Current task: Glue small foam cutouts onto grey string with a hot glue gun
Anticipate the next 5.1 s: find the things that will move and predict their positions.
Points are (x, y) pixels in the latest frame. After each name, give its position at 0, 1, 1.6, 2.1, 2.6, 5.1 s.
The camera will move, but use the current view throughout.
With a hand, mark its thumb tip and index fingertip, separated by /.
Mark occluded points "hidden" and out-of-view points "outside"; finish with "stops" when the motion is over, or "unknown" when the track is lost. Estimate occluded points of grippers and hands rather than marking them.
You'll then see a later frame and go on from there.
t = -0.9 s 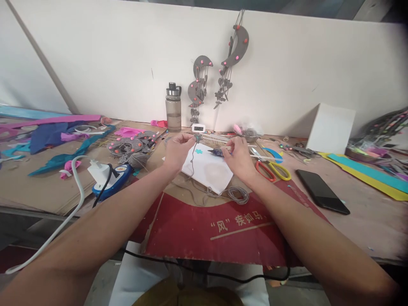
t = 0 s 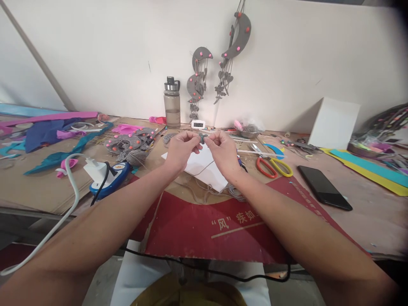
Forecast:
blue hot glue gun: (240, 161) (240, 161) (240, 161) (240, 161) hidden (232, 138)
small teal and grey foam cutout: (201, 138) (205, 139) (205, 141) (205, 142) (205, 146) (186, 135)
grey string: (201, 173) (202, 172) (202, 171) (203, 173) (202, 173) (188, 184)
left hand: (203, 138)/(199, 141) (205, 138)/(202, 140) (206, 140)/(202, 141) (206, 142)/(204, 143) (206, 144)/(205, 146) (186, 135)/(181, 139)
right hand: (207, 139)/(209, 141) (209, 139)/(211, 141) (209, 140)/(212, 142) (209, 139)/(209, 139) (208, 143)/(208, 144) (230, 150)/(233, 146)

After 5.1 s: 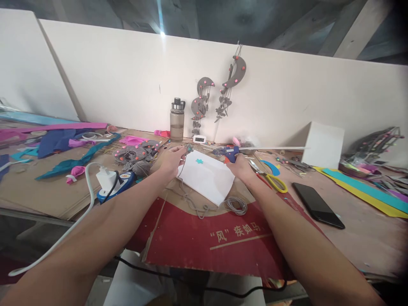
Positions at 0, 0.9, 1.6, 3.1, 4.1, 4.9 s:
blue hot glue gun: (230, 153) (214, 152) (213, 153) (217, 150) hidden hidden
small teal and grey foam cutout: (189, 149) (188, 151) (192, 149) (189, 147) (200, 155) (207, 156)
grey string: (189, 196) (188, 197) (189, 198) (189, 198) (190, 190) (204, 190)
left hand: (190, 149)/(185, 153) (190, 149)/(189, 150) (193, 149)/(191, 151) (190, 147)/(186, 150) (202, 155)/(200, 155) (204, 158)/(203, 159)
right hand: (229, 164)/(232, 161) (209, 162)/(211, 159) (209, 163)/(210, 155) (213, 160)/(213, 156) (208, 160)/(212, 156) (208, 159)/(211, 162)

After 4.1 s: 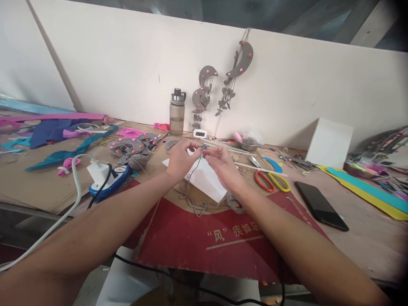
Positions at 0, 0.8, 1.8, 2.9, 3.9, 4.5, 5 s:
blue hot glue gun: hidden hidden hidden (232, 161) (226, 162) (228, 143) (217, 147)
small teal and grey foam cutout: (200, 150) (207, 152) (210, 157) (187, 142) (181, 137) (188, 141) (192, 142)
grey string: (187, 187) (202, 187) (213, 188) (209, 186) (208, 178) (204, 177) (202, 176)
left hand: (202, 150)/(200, 150) (203, 153)/(203, 154) (207, 162)/(207, 161) (186, 144)/(184, 146) (185, 140)/(178, 142) (190, 144)/(182, 148) (193, 144)/(185, 149)
right hand: (208, 156)/(212, 152) (208, 155)/(211, 158) (211, 159)/(212, 161) (204, 161)/(200, 162) (224, 170)/(230, 173) (224, 156)/(226, 146) (214, 157)/(213, 150)

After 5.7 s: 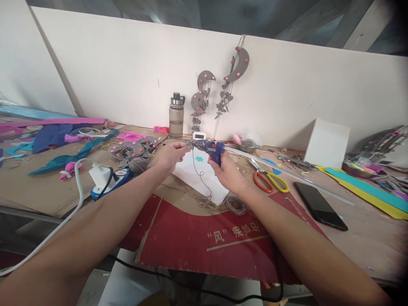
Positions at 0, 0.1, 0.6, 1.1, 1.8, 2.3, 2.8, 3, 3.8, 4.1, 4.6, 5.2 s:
blue hot glue gun: (214, 150) (214, 151) (214, 151) (220, 156) (226, 162) (232, 165) stops
small teal and grey foam cutout: (191, 145) (191, 145) (192, 146) (190, 145) (196, 148) (205, 153) (208, 155) (207, 155) (209, 156) (207, 155) (210, 160) (207, 163)
grey string: (201, 178) (201, 178) (201, 177) (201, 178) (209, 181) (212, 186) (212, 192) stops
left hand: (193, 148)/(186, 152) (192, 148)/(185, 152) (193, 148)/(186, 152) (192, 148)/(185, 152) (196, 151)/(191, 154) (204, 156)/(202, 157) (209, 157)/(204, 160) (209, 157)/(204, 160) (208, 158)/(205, 160) (207, 158)/(204, 161) (207, 163)/(208, 164) (205, 166)/(204, 167)

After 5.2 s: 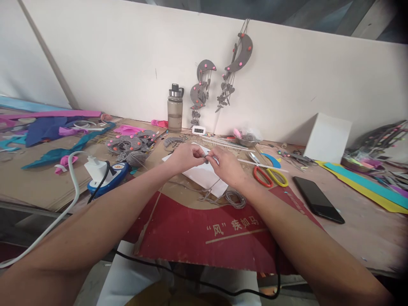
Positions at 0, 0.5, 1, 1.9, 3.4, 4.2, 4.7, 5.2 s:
blue hot glue gun: (233, 158) (233, 158) (233, 158) hidden (214, 142) (225, 140) (221, 156) (235, 159)
small teal and grey foam cutout: (207, 157) (189, 141) (164, 125) (184, 133) (190, 135) (186, 135) (194, 139) (203, 145)
grey string: (213, 185) (213, 186) (191, 175) (209, 169) (206, 172) (206, 172) (209, 173) (210, 176)
left hand: (205, 160)/(203, 161) (189, 142)/(186, 145) (166, 126)/(161, 127) (185, 134)/(181, 135) (192, 137)/(187, 140) (189, 136)/(183, 139) (195, 141)/(191, 143) (202, 147)/(201, 147)
right hand: (208, 157)/(208, 160) (205, 156)/(202, 160) (199, 160)/(198, 169) unknown

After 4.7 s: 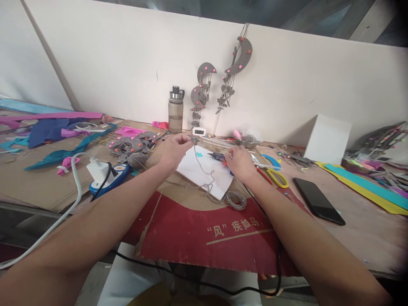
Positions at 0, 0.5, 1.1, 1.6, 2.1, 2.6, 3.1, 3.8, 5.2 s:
blue hot glue gun: (222, 157) (235, 160) (235, 160) (235, 160) (235, 160) (235, 160) (235, 160) (235, 160) (231, 138)
small teal and grey foam cutout: (195, 140) (204, 147) (205, 148) (208, 149) (209, 152) (204, 151) (209, 152) (183, 137) (186, 132)
grey string: (209, 174) (210, 177) (210, 178) (211, 179) (212, 180) (212, 180) (213, 180) (211, 181) (198, 176)
left hand: (195, 143)/(191, 144) (203, 149)/(201, 149) (205, 150)/(202, 152) (209, 151)/(206, 152) (208, 155)/(207, 157) (202, 152)/(201, 154) (210, 154)/(207, 156) (183, 136)/(182, 140) (186, 134)/(183, 137)
right hand: (225, 156)/(227, 156) (207, 151)/(211, 149) (207, 150)/(209, 154) (209, 150)/(213, 153) (211, 154)/(211, 156) (208, 156)/(208, 151) (213, 152)/(212, 156) (208, 155)/(203, 158) unknown

